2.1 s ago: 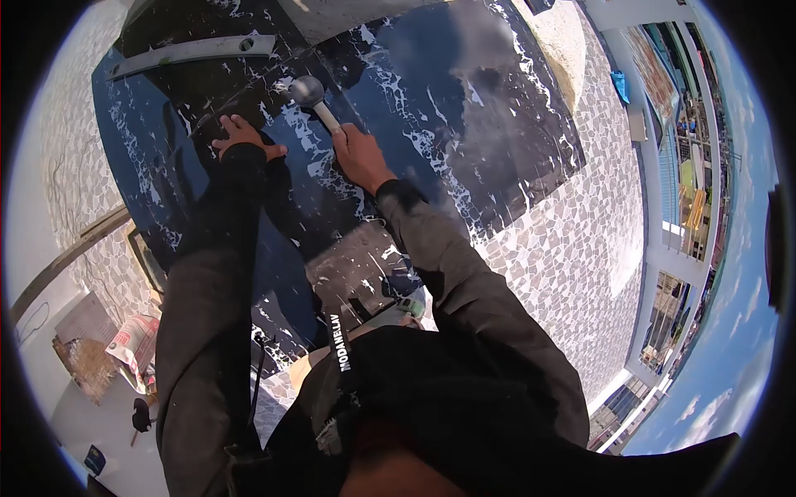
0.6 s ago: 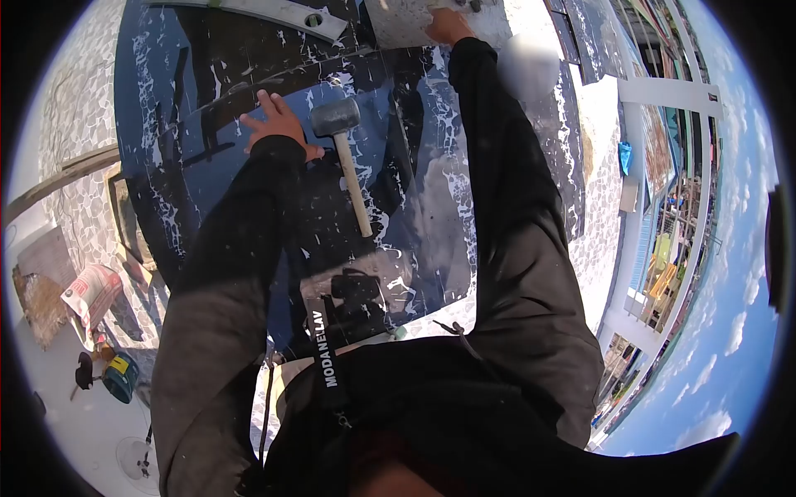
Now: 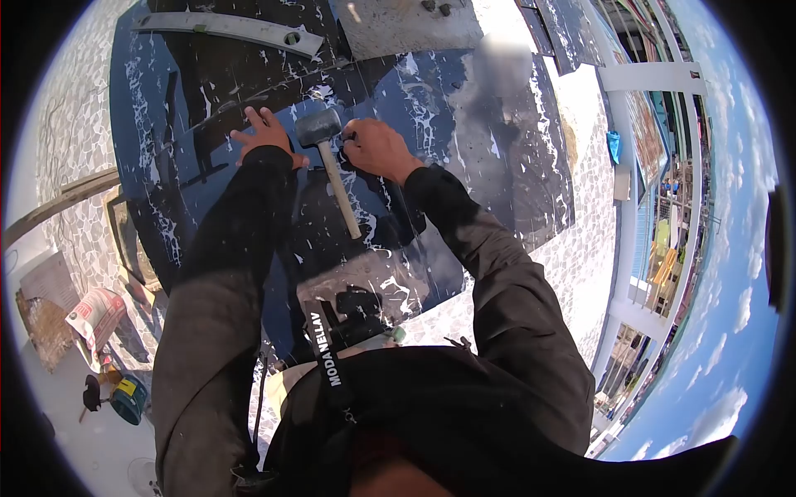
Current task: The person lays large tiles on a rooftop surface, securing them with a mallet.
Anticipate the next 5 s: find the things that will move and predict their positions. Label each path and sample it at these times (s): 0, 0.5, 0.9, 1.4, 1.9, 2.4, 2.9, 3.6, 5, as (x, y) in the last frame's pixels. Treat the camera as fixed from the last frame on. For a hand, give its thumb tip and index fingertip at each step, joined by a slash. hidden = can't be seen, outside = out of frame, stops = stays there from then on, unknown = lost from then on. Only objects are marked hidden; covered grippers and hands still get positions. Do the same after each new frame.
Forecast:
rubber mallet with wooden handle: (327, 154) (408, 94) (392, 82) (408, 101) (430, 97) (437, 99) (430, 106) (443, 99) (424, 109)
left hand: (304, 161)/(261, 109) (330, 134)/(366, 109) (342, 118)/(370, 104) (344, 112)/(370, 96) (339, 111)/(371, 93) (343, 114)/(371, 93) (345, 111)/(369, 94) (340, 110)/(370, 93) (338, 112)/(369, 93)
right hand: (351, 146)/(352, 133) (409, 129)/(409, 134) (401, 109)/(404, 110) (414, 129)/(415, 127) (434, 127)/(431, 125) (441, 128)/(439, 124) (439, 135)/(436, 132) (449, 124)/(446, 122) (434, 140)/(429, 142)

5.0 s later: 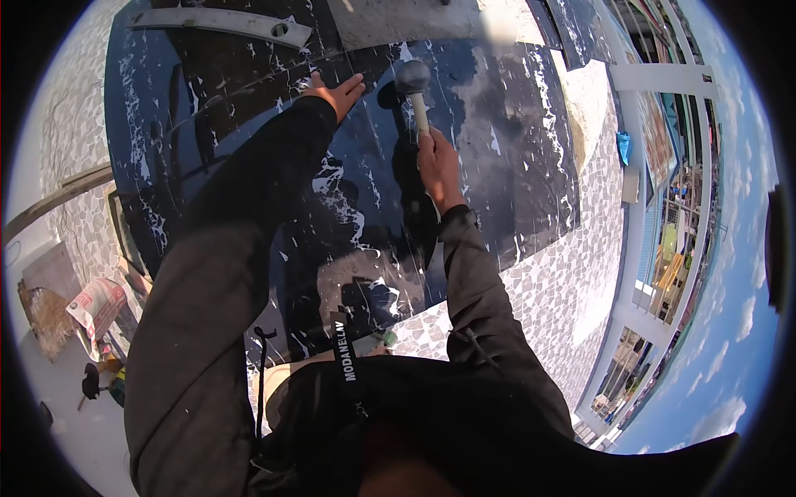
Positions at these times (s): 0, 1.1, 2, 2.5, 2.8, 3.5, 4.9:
rubber mallet with wooden handle: (417, 101) (429, 79) (420, 81) (420, 103) (432, 123) (437, 128) (437, 128)
left hand: (327, 105)/(360, 85) (348, 138)/(362, 73) (346, 139)/(364, 73) (350, 137)/(359, 80) (279, 226)/(268, 188) (218, 357)/(220, 355) (217, 359)/(222, 358)
right hand: (426, 134)/(422, 136) (438, 108)/(436, 106) (434, 110)/(432, 107) (433, 138)/(439, 126) (446, 160)/(454, 148) (357, 78)/(353, 62) (329, 75)/(325, 58)

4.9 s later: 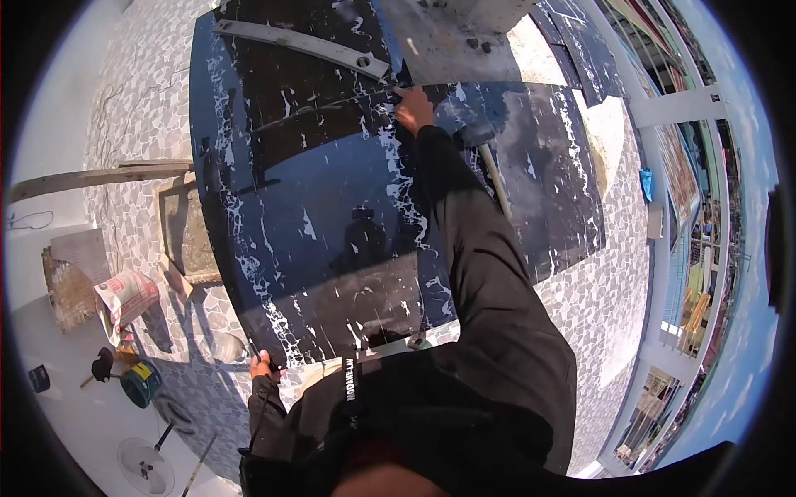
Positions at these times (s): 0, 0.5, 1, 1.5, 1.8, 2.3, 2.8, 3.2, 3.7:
right hand: (403, 103)/(399, 90) (438, 98)/(432, 89) (405, 110)/(406, 95) (409, 89)/(405, 75) (442, 97)/(439, 88) (407, 106)/(409, 95) (320, 127)/(317, 111) (456, 69)/(458, 70) (423, 109)/(421, 103)

